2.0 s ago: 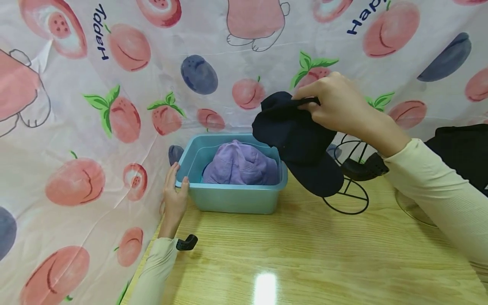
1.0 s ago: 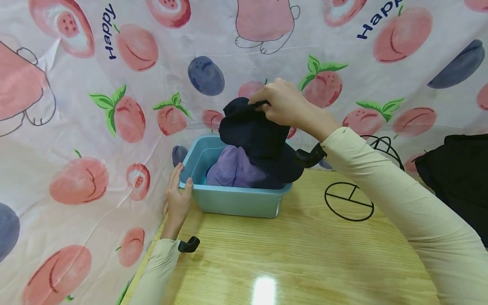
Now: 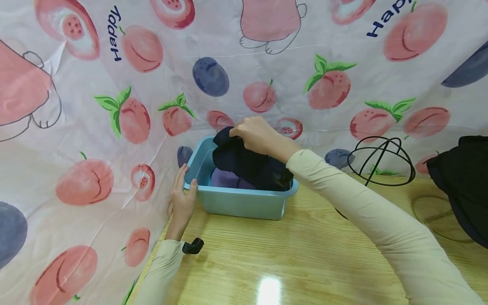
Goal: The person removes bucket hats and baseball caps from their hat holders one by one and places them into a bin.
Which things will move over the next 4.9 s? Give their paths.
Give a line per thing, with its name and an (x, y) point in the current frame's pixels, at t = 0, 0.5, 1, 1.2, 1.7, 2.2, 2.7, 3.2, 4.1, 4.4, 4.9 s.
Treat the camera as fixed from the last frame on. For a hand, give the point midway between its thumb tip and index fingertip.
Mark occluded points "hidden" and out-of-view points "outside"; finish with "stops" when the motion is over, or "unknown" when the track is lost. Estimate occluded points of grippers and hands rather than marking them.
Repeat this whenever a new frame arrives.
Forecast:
right hand: (237, 135) (236, 154) (239, 162) (246, 161) (265, 157) (284, 156) (305, 152) (333, 148) (379, 142) (394, 142) (418, 139)

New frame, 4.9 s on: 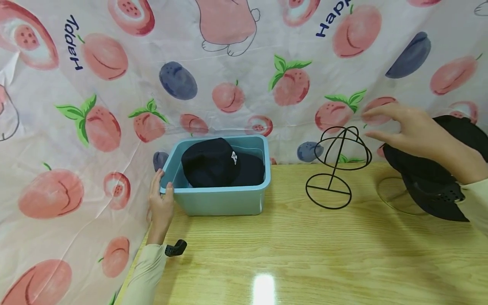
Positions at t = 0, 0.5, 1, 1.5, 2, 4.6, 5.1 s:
right hand: (365, 127) (386, 122) (402, 123) (421, 123) (434, 127) unknown

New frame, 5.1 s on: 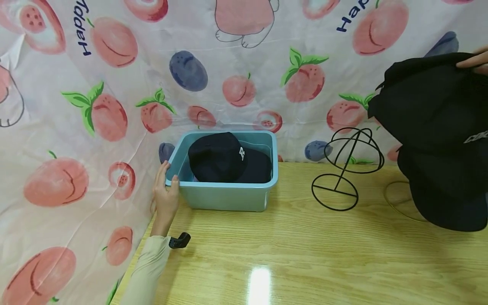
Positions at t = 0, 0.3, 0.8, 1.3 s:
black baseball cap with white lettering: hidden hidden (382, 108) (350, 116)

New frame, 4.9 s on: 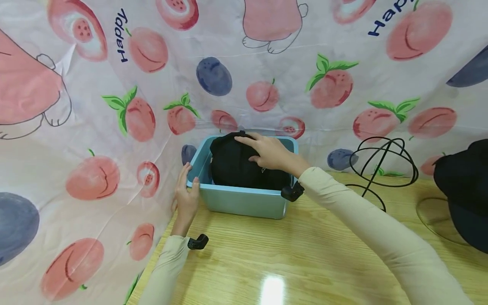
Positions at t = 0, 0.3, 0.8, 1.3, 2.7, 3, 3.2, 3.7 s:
right hand: (243, 149) (241, 155) (254, 160) (271, 156) (319, 149) (330, 147) (341, 145) (370, 139)

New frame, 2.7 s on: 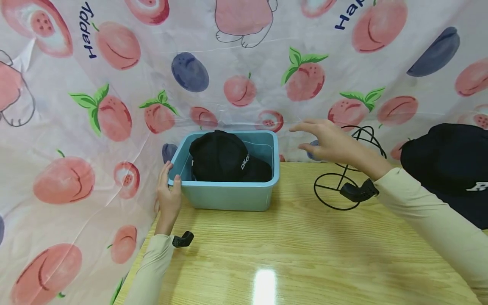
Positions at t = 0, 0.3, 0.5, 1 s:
right hand: (295, 140) (305, 138) (314, 135) (340, 128)

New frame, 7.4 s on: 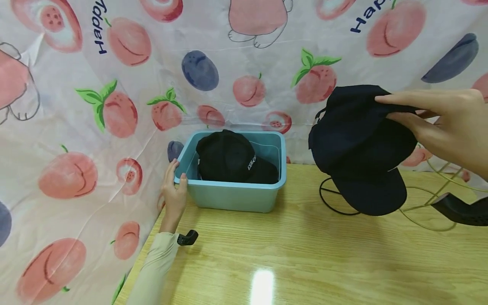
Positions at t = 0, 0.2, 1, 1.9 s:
navy baseball cap with white letter: (361, 146) (345, 146) (281, 131) (229, 147)
right hand: (387, 107) (369, 109) (290, 94) (226, 111)

